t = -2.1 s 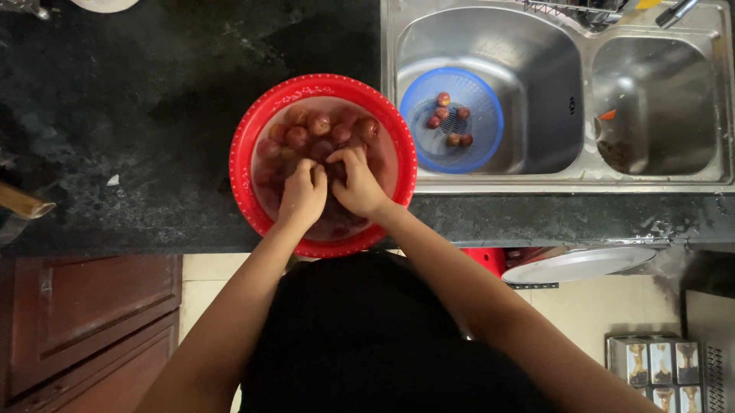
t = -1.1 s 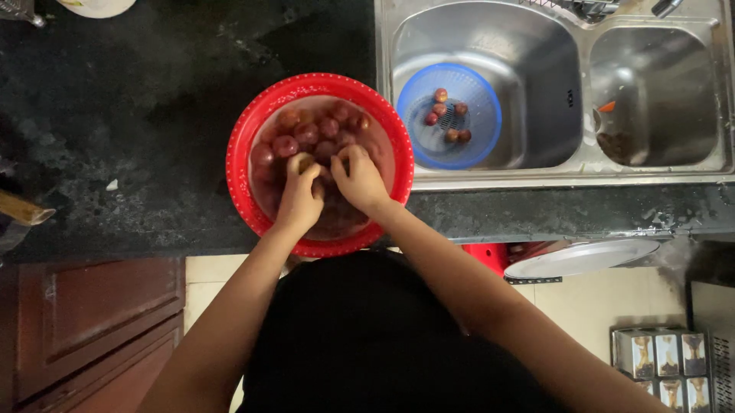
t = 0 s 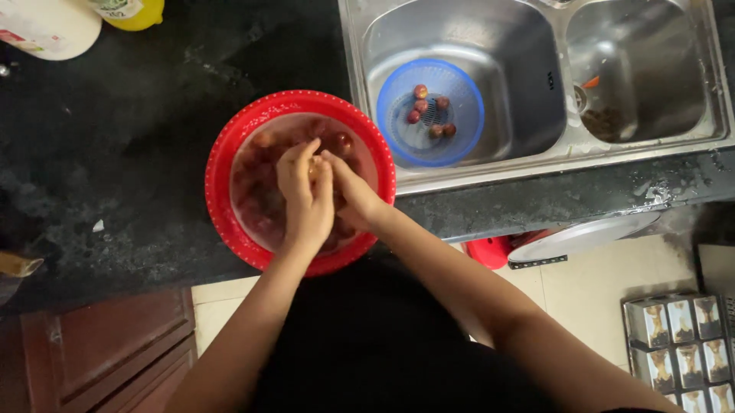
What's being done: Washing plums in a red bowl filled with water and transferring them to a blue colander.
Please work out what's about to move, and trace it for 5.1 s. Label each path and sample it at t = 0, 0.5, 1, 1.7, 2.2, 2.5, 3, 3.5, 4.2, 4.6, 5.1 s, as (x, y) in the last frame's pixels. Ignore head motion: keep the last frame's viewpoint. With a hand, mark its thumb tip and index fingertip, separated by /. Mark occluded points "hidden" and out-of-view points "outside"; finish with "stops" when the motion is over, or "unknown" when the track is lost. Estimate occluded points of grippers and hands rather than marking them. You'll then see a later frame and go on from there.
handful of red plums: (315, 172) (386, 170) (413, 121) (420, 117) hidden hidden hidden hidden hidden hidden hidden
handful of red plums: hidden hidden hidden hidden hidden hidden (303, 179) (310, 173) (316, 168) (315, 168) (320, 161)
left hand: (326, 166)/(312, 144) (386, 123)/(359, 85) (298, 143)/(282, 121) (250, 196)/(241, 182) (285, 181)/(282, 156) (302, 199)/(296, 172) (305, 186)/(298, 174) (290, 167)/(294, 176) (291, 163)/(307, 181) (314, 176)/(308, 161) (296, 151)/(304, 148)
right hand: (327, 156)/(306, 159) (384, 140)/(366, 137) (409, 105)/(419, 100) (425, 109)/(426, 104) (335, 173)/(312, 144) (330, 194)/(321, 160) (316, 165)/(323, 168) (319, 161)/(319, 156) (322, 169)/(320, 146) (317, 164)/(319, 156) (324, 165)/(320, 147)

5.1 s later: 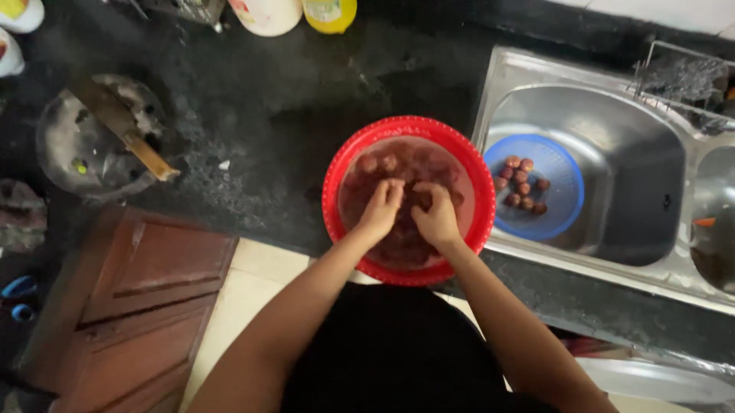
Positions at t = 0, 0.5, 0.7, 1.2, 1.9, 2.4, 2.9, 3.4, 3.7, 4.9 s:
handful of red plums: (413, 198) (417, 202) (420, 203) (421, 194) (428, 195) (414, 188) (414, 197) (419, 204) (425, 199) (518, 203)
left hand: (395, 184)/(401, 184) (407, 191)/(410, 200) (412, 185)/(415, 207) (403, 188)/(408, 182) (428, 190)/(433, 177) (405, 170)/(417, 178) (415, 204)/(410, 185) (415, 198)/(417, 199) (421, 174)/(428, 187) (339, 210)/(340, 202)
right hand: (416, 203)/(419, 186) (417, 196)/(426, 182) (429, 183)/(429, 182) (440, 181)/(438, 173) (438, 172)/(423, 191) (438, 180)/(431, 181) (425, 198)/(427, 190) (429, 192)/(432, 182) (440, 190)/(432, 180) (527, 196)/(524, 194)

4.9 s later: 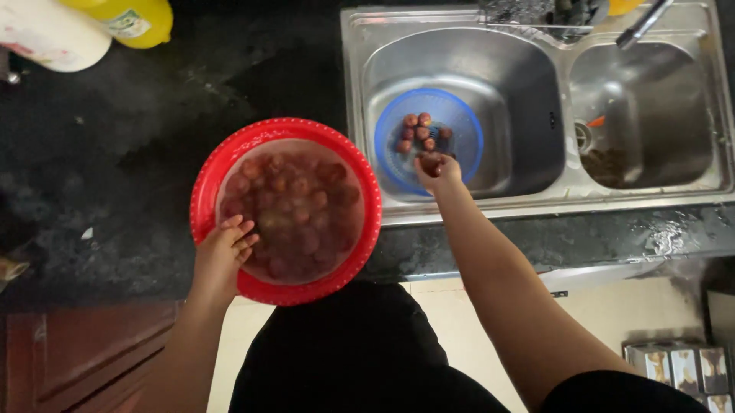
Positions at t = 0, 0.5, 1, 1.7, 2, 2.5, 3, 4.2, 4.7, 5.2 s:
handful of red plums: hidden hidden hidden (353, 195) (344, 199) (342, 192) (339, 220) (331, 202) (335, 212) (418, 173)
handful of red plums: hidden hidden hidden (287, 222) (284, 217) (292, 224) (302, 223) (306, 215) (287, 226) (266, 239)
left hand: (237, 229)/(240, 218) (270, 212)/(270, 197) (270, 231)/(253, 198) (292, 226)/(280, 211) (298, 220)/(281, 203) (304, 217)/(295, 211) (325, 216)/(309, 191) (316, 220)/(307, 204) (285, 197)/(294, 207) (263, 218)/(267, 215)
right hand: (438, 155)/(435, 154) (385, 144)/(385, 137) (351, 213)/(351, 183) (341, 187)/(344, 193) (328, 199)/(329, 198) (326, 200)/(334, 186) (335, 189)/(316, 205) (319, 201)/(324, 182) (319, 188)/(319, 192) (413, 158)/(418, 154)

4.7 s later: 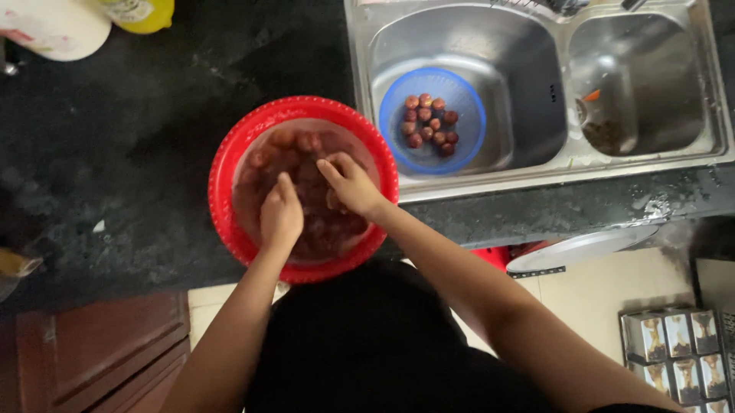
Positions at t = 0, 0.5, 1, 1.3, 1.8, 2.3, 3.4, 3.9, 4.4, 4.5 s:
handful of red plums: (338, 189) (417, 151) hidden hidden hidden hidden hidden hidden hidden hidden
handful of red plums: (289, 206) (269, 219) (291, 214) (321, 182) (427, 133) (428, 142) hidden hidden hidden hidden
left hand: (286, 176)/(295, 187) (266, 198)/(268, 195) (279, 178)/(289, 190) (292, 163)/(323, 158) (293, 183)/(298, 173) (290, 220)/(280, 202) (293, 182)/(293, 185) (304, 183)/(301, 184) (301, 187)/(294, 177) (297, 183)/(293, 182)
right hand: (321, 165)/(321, 169) (411, 136)/(416, 132) (415, 113)/(416, 106) (328, 155)/(321, 140) (441, 98)/(417, 102) (430, 129)/(423, 131) (302, 191)/(311, 170) (309, 167)/(313, 175) (307, 184)/(306, 169) (305, 172)/(311, 173)

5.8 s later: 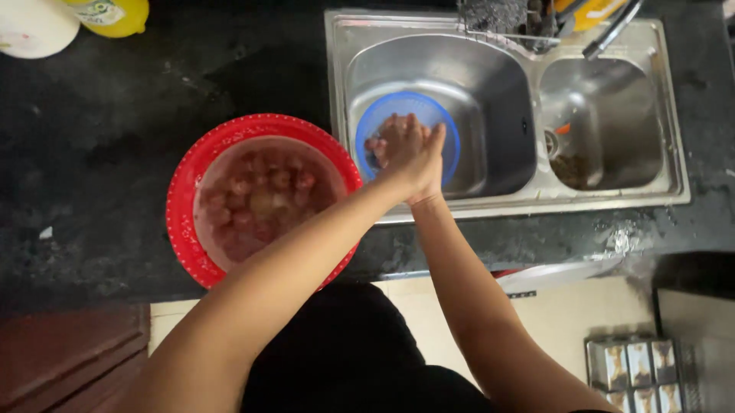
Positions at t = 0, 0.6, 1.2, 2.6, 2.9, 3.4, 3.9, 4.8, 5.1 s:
handful of red plums: (413, 163) (441, 160) hidden hidden hidden hidden hidden hidden hidden
handful of red plums with one yellow-green plum: hidden hidden hidden (259, 214) (262, 215) (265, 210) (265, 215) (266, 217) (271, 201)
left hand: (434, 128)/(418, 131) (213, 208)/(216, 197) (272, 193)/(266, 170) (256, 208)/(247, 188) (244, 189)/(255, 204) (255, 197)/(251, 187) (244, 193)/(252, 196) (240, 191)/(258, 192) (244, 167)/(270, 162)
right hand: (427, 128)/(403, 119) (455, 145)/(447, 151) (289, 195)/(277, 168) (270, 188)/(266, 185) (265, 186)/(260, 172) (272, 177)/(270, 168) (266, 182)/(263, 181) (259, 187)/(251, 194) (263, 183)/(257, 167)

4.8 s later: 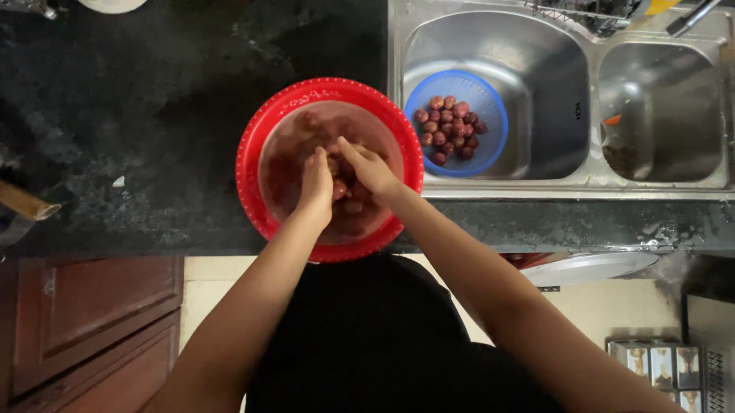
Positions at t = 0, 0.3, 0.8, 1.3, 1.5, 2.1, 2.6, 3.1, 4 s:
handful of red plums with one yellow-green plum: (339, 174) (359, 155) (462, 115) (466, 137) (467, 134) (452, 139) stops
left hand: (317, 147)/(331, 150) (340, 117)/(360, 115) (398, 120)/(396, 101) (259, 183)/(264, 175) (263, 175)/(267, 166) (310, 137)/(314, 106) (314, 154)/(309, 126) (307, 131)/(302, 127) (299, 124)/(302, 136)
right hand: (342, 142)/(329, 150) (361, 133)/(351, 118) (490, 84)/(463, 86) (476, 126)/(453, 119) (473, 125)/(454, 122) (334, 133)/(322, 110) (329, 146)/(322, 123) (329, 134)/(338, 135) (335, 120)/(331, 130)

